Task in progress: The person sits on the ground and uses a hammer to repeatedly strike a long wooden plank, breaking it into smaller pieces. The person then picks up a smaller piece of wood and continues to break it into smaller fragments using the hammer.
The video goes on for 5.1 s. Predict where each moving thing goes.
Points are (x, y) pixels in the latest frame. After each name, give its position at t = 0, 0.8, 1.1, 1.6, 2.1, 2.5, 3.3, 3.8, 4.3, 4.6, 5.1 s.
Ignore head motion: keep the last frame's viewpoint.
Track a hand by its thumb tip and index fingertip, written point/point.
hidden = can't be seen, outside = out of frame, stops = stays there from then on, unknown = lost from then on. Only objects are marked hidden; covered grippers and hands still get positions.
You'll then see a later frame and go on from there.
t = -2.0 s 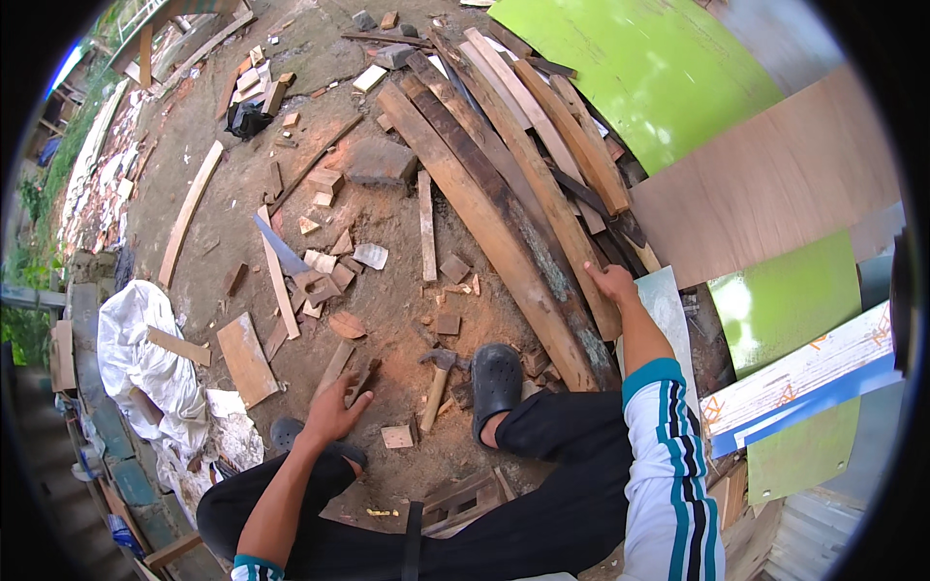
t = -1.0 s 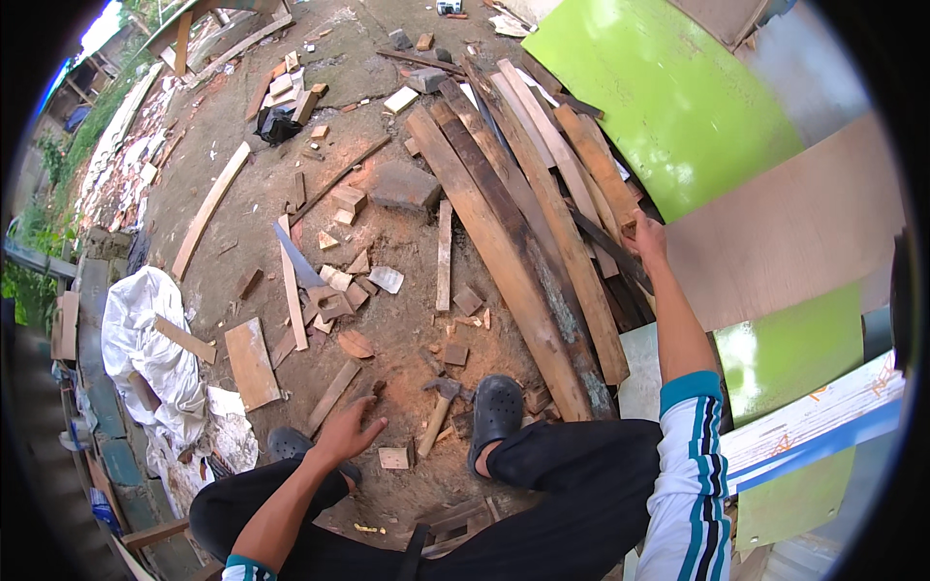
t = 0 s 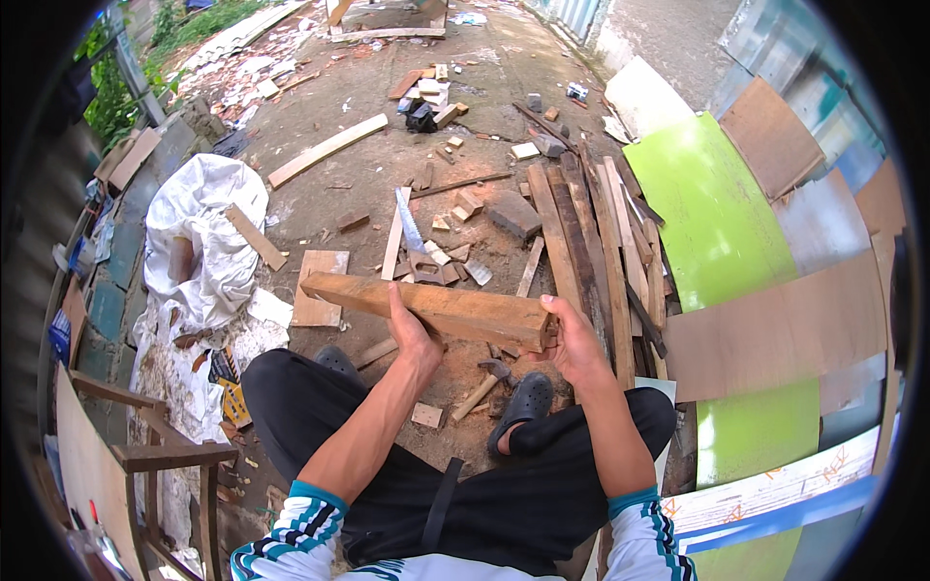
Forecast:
thick brown wooden plank: (430, 308) (355, 336) (344, 359) (376, 370) (373, 377) (370, 380) (366, 367) (374, 379) stops
claw hammer with wooden handle: (482, 388) (482, 388) (482, 388) (482, 388) (482, 388) (482, 388) (482, 388) (485, 395) (471, 322) (468, 328) (472, 313)
left hand: (386, 282)/(414, 280) (342, 318)/(336, 357) (339, 342)/(331, 377) (374, 354)/(372, 366) (379, 360)/(375, 374) (382, 376)/(378, 391) (429, 371)/(408, 345) (420, 349)/(401, 335) stops
right hand: (552, 296)/(530, 314) (459, 319)/(471, 309) (430, 334)/(447, 329) (452, 349)/(465, 344) (456, 343)/(466, 342) (457, 363)/(456, 360) (484, 397)/(491, 410) (478, 401)/(505, 406) (474, 338)/(487, 338) (476, 339)/(490, 337) (471, 332)/(484, 330)

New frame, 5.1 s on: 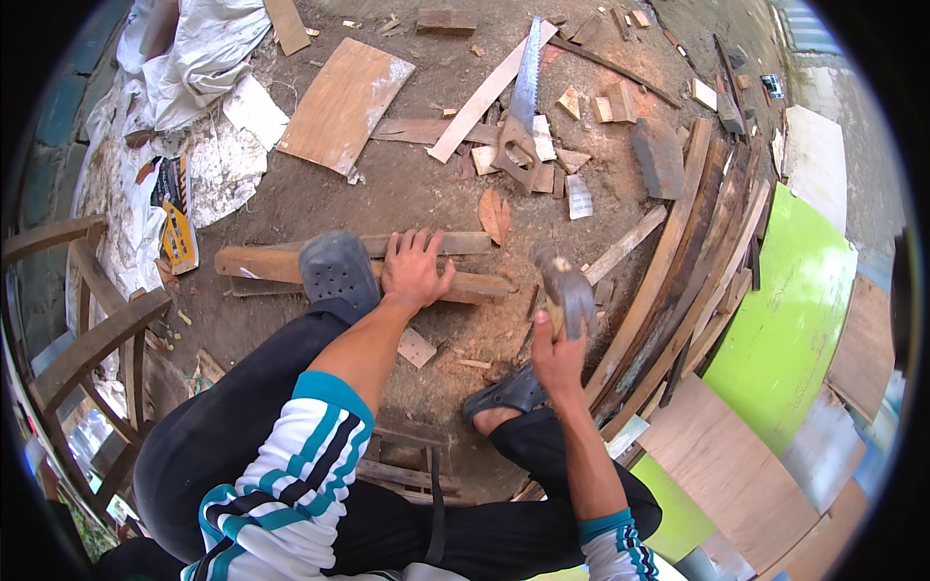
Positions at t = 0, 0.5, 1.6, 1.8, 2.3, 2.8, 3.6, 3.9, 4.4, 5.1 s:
thick brown wooden plank: (360, 273) (364, 274) (370, 279) (368, 273) (371, 271) (376, 272) (371, 262) (372, 238) (380, 268) (376, 268)
claw hammer with wooden handle: (561, 312) (555, 328) (558, 326) (576, 312) (597, 323) (580, 341) (578, 426) (567, 404) (563, 372) (575, 300)
left hand: (447, 262)/(438, 231) (445, 262)/(437, 230) (445, 267)/(438, 236) (440, 261)/(434, 230) (437, 259)/(431, 228) (435, 257)/(430, 226) (425, 281)/(443, 249) (428, 249)/(440, 209) (453, 265)/(445, 226) (449, 271)/(446, 232)
right hand: (536, 315)/(548, 308) (536, 325)/(538, 324) (538, 309)/(536, 312) (558, 295)/(547, 316) (576, 300)/(557, 324) (553, 313)/(544, 335) (550, 393)/(531, 409) (537, 377)/(521, 392) (530, 351)/(523, 367) (539, 295)/(535, 305)

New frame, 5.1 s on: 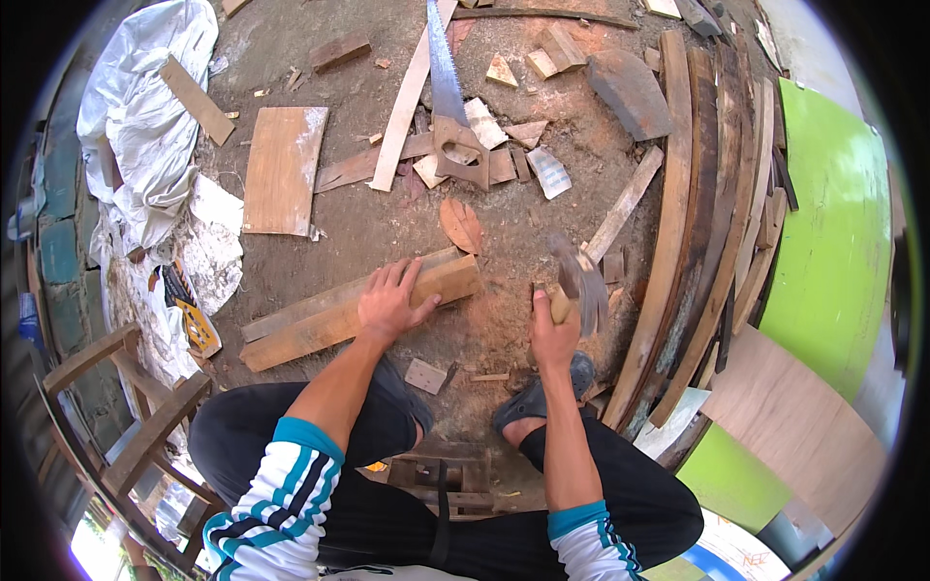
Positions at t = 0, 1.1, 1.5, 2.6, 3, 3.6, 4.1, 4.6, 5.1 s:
thick brown wooden plank: (360, 314) (369, 310) (370, 308) (367, 311) (363, 314) (345, 304) (349, 273) (363, 292) (366, 296)
claw hammer with wooden handle: (564, 301) (533, 287) (532, 290) (549, 277) (535, 327) (571, 398) (542, 395) (529, 354) (506, 337)
left hand: (436, 296)/(420, 258) (428, 298)/(417, 262) (429, 299)/(417, 264) (423, 305)/(415, 269) (425, 312)/(414, 272) (402, 277)/(396, 257) (430, 278)/(415, 234) (451, 298)/(443, 250) (432, 306)/(433, 258)
right hand: (536, 297)/(536, 308) (516, 294)/(521, 302) (513, 297)/(521, 302) (522, 284)/(523, 288) (514, 327)/(516, 331) (546, 396)/(551, 404) (518, 396)/(525, 406) (510, 361)/(526, 363) (498, 339)/(509, 342)

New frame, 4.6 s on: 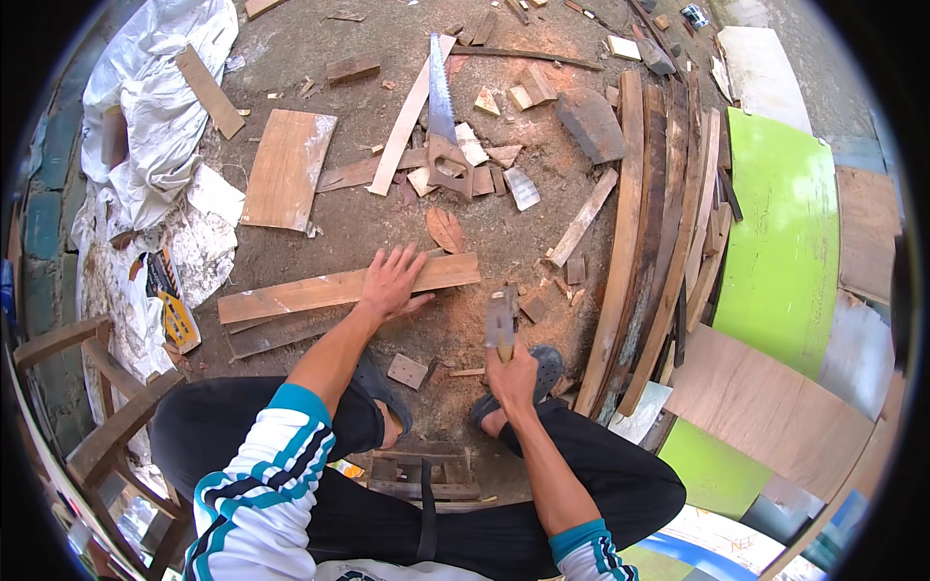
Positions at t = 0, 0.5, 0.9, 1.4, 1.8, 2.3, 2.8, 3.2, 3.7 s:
claw hammer with wooden handle: (504, 337) (483, 325) (494, 308) (494, 307) (499, 302) (513, 318) (483, 319) (493, 321) (510, 325)
left hand: (429, 294)/(424, 250) (411, 305)/(413, 259) (403, 306)/(408, 260) (409, 307)/(414, 263) (418, 303)/(420, 260) (415, 304)/(417, 260) (418, 300)/(416, 258) (411, 300)/(410, 257) (421, 271)/(409, 240)
right hand: (488, 343)/(502, 346) (475, 327)/(485, 329) (481, 310)/(487, 315) (483, 313)/(488, 314) (485, 303)/(487, 313) (491, 310)/(492, 313) (475, 316)/(473, 323) (476, 322)/(474, 335) (491, 328)/(490, 341)

